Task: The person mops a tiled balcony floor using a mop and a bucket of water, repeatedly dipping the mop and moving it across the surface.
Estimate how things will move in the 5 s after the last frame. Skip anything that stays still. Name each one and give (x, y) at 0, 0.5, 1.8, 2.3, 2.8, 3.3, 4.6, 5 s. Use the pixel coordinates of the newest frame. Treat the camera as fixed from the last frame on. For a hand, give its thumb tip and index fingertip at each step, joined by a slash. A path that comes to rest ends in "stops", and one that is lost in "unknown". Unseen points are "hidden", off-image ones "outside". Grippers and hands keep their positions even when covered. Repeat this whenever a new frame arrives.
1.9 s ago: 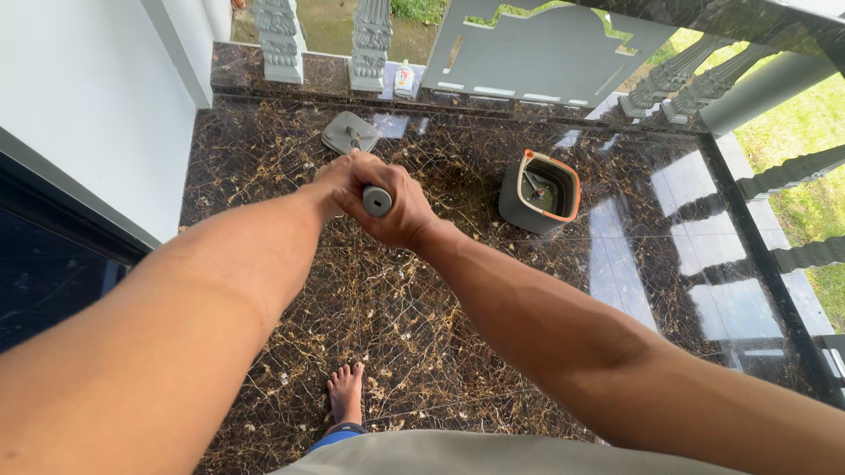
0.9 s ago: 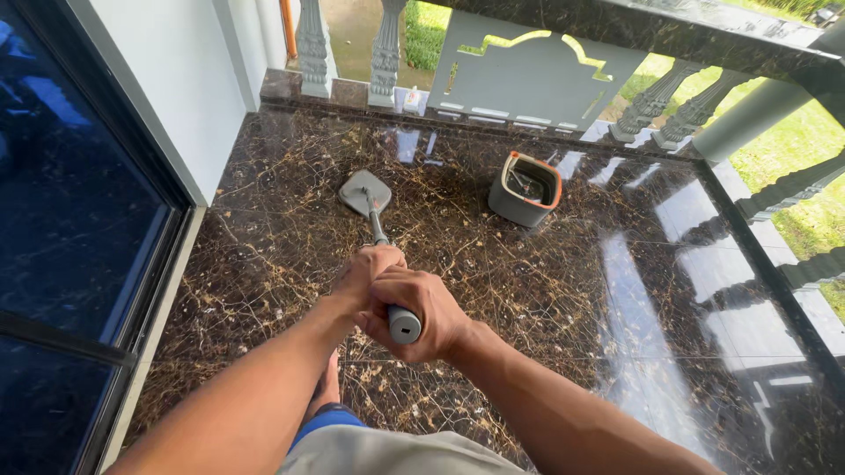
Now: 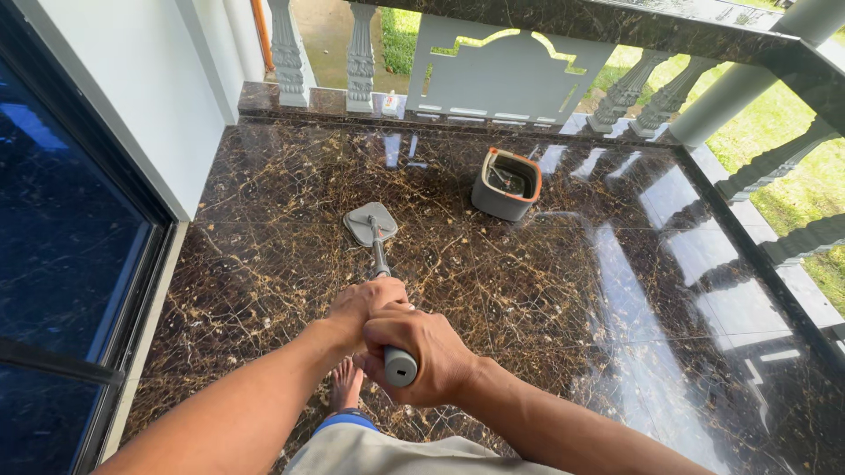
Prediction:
grey flat mop with metal handle: (380, 257) (374, 154) (428, 154) (460, 247) (456, 406) outside outside (427, 379)
left hand: (409, 313)/(399, 308) (393, 206)/(388, 206) (439, 202)/(437, 205) (467, 298)/(461, 298) (468, 453)/(464, 442) outside outside (443, 384)/(441, 380)
right hand: (366, 368)/(387, 359) (353, 204)/(374, 207) (428, 201)/(446, 202) (469, 333)/(489, 333) outside outside outside outside

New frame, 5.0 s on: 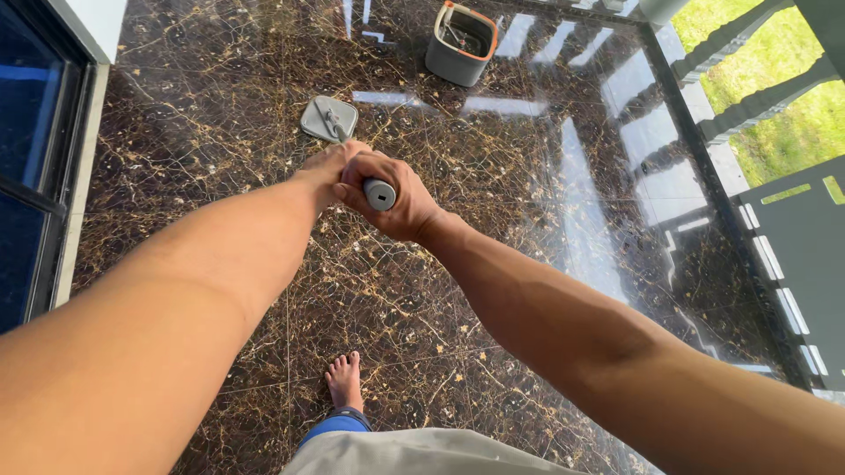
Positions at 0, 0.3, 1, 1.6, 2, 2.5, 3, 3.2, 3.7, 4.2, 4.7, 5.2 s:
grey flat mop with metal handle: (341, 135) (342, 146) (316, 397) outside (252, 395) (183, 212) (168, 95) (198, 55) outside outside outside outside
left hand: (368, 172)/(367, 173) (372, 188)/(365, 195) (375, 434)/(359, 418) outside (317, 432)/(308, 420) (247, 280)/(248, 267) (229, 170)/(228, 165) (246, 128)/(243, 128) (267, 28)/(267, 39) outside outside outside
right hand: (336, 194)/(360, 197) (327, 222)/(358, 227) outside outside outside (134, 329)/(158, 329) (121, 176)/(138, 172) (155, 117)/(172, 114) outside outside outside outside

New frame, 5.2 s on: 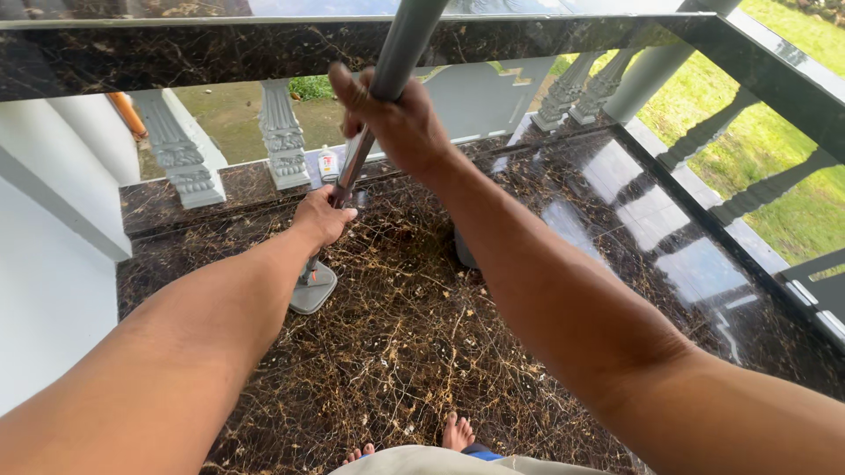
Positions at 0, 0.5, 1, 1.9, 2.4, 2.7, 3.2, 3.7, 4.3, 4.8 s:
grey flat mop with metal handle: (351, 172) (439, 125) (558, 137) (636, 60) (626, 78) (645, 68) (671, 45) (678, 1) (672, 30) (648, 82)
left hand: (355, 214)/(345, 204) (425, 164)/(418, 163) (579, 77)/(573, 67) outside (636, 35)/(637, 17) (645, 31)/(640, 23) (663, 16)/(658, 17) outside outside (651, 28)/(648, 28)
right hand: (341, 80)/(353, 119) outside outside/(592, 9) outside outside outside outside unknown

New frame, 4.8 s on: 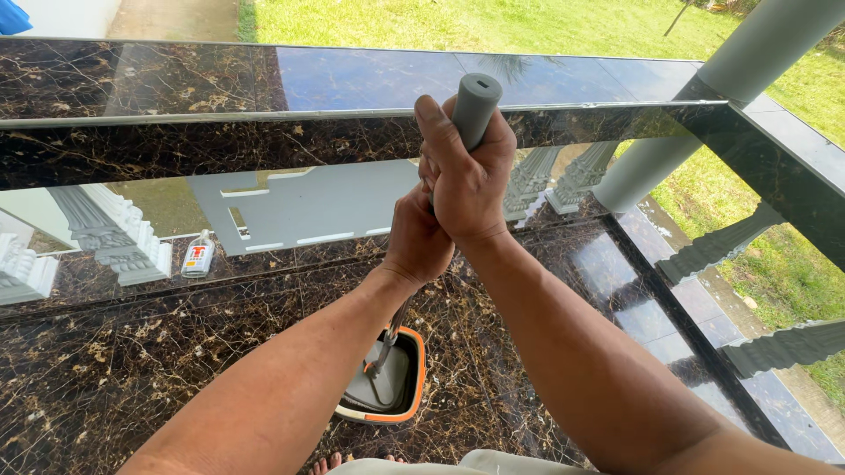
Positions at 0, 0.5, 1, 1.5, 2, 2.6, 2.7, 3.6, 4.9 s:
grey flat mop with metal handle: (393, 330) (417, 219) (412, 257) (390, 325) (409, 283) (412, 257) (406, 267) (381, 324) (393, 277)
left hand: (461, 206)/(459, 203) (495, 45)/(486, 47) (482, 122)/(485, 120) (461, 213)/(459, 217) (472, 172)/(473, 182) (501, 106)/(495, 121) (490, 120)/(483, 131) (461, 214)/(458, 222) (451, 182)/(451, 188)
right hand: (428, 106)/(442, 133) outside outside/(481, 32) (422, 118)/(435, 144) (449, 44)/(452, 90) outside/(507, 30) outside/(495, 47) (415, 115)/(425, 149) (405, 63)/(419, 98)

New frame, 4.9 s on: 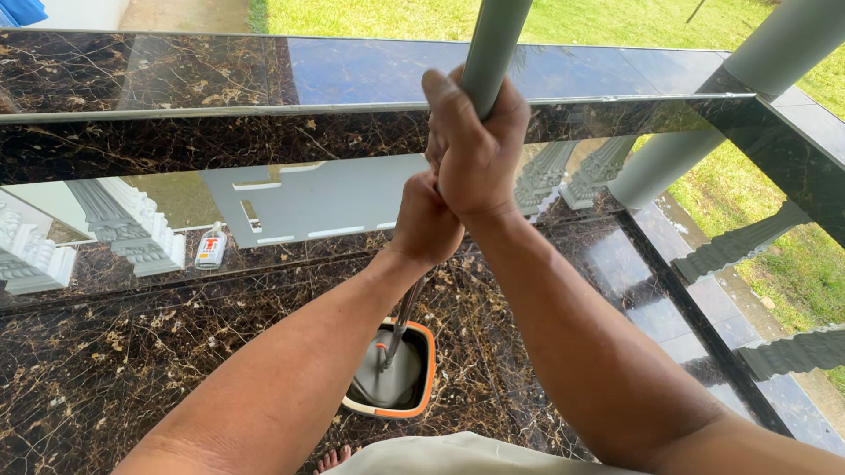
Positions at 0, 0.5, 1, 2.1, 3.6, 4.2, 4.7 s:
grey flat mop with metal handle: (412, 297) (405, 332) (446, 249) (397, 349) (394, 350) (433, 298) (436, 298)
left hand: (473, 193)/(473, 199) (466, 238)/(461, 230) (550, 75)/(540, 105) (469, 241)/(463, 231) (462, 246)/(458, 241) (447, 305)/(430, 296) (440, 308)/(427, 294)
right hand: (434, 74)/(447, 112) (418, 156)/(429, 178) outside (425, 165)/(435, 186) (415, 168)/(427, 189) (426, 239)/(422, 253) (432, 274)/(435, 279)

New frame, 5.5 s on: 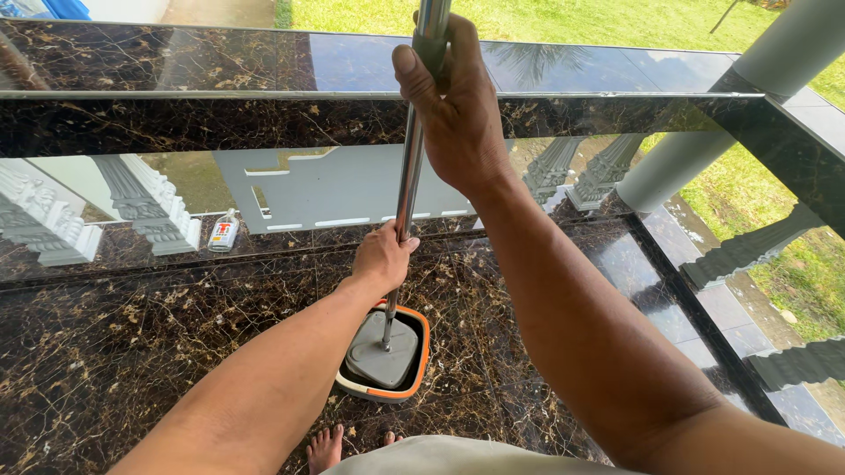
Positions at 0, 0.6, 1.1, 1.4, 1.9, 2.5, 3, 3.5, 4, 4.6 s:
grey flat mop with metal handle: (404, 211) (360, 219) (232, 436) outside outside hidden hidden hidden hidden outside
left hand: (416, 238)/(402, 244) (385, 225)/(371, 235) (297, 400)/(280, 389) (271, 462)/(259, 460) outside outside unknown
right hand: (404, 60)/(414, 46) outside (63, 351)/(85, 285) outside/(143, 457) outside unknown

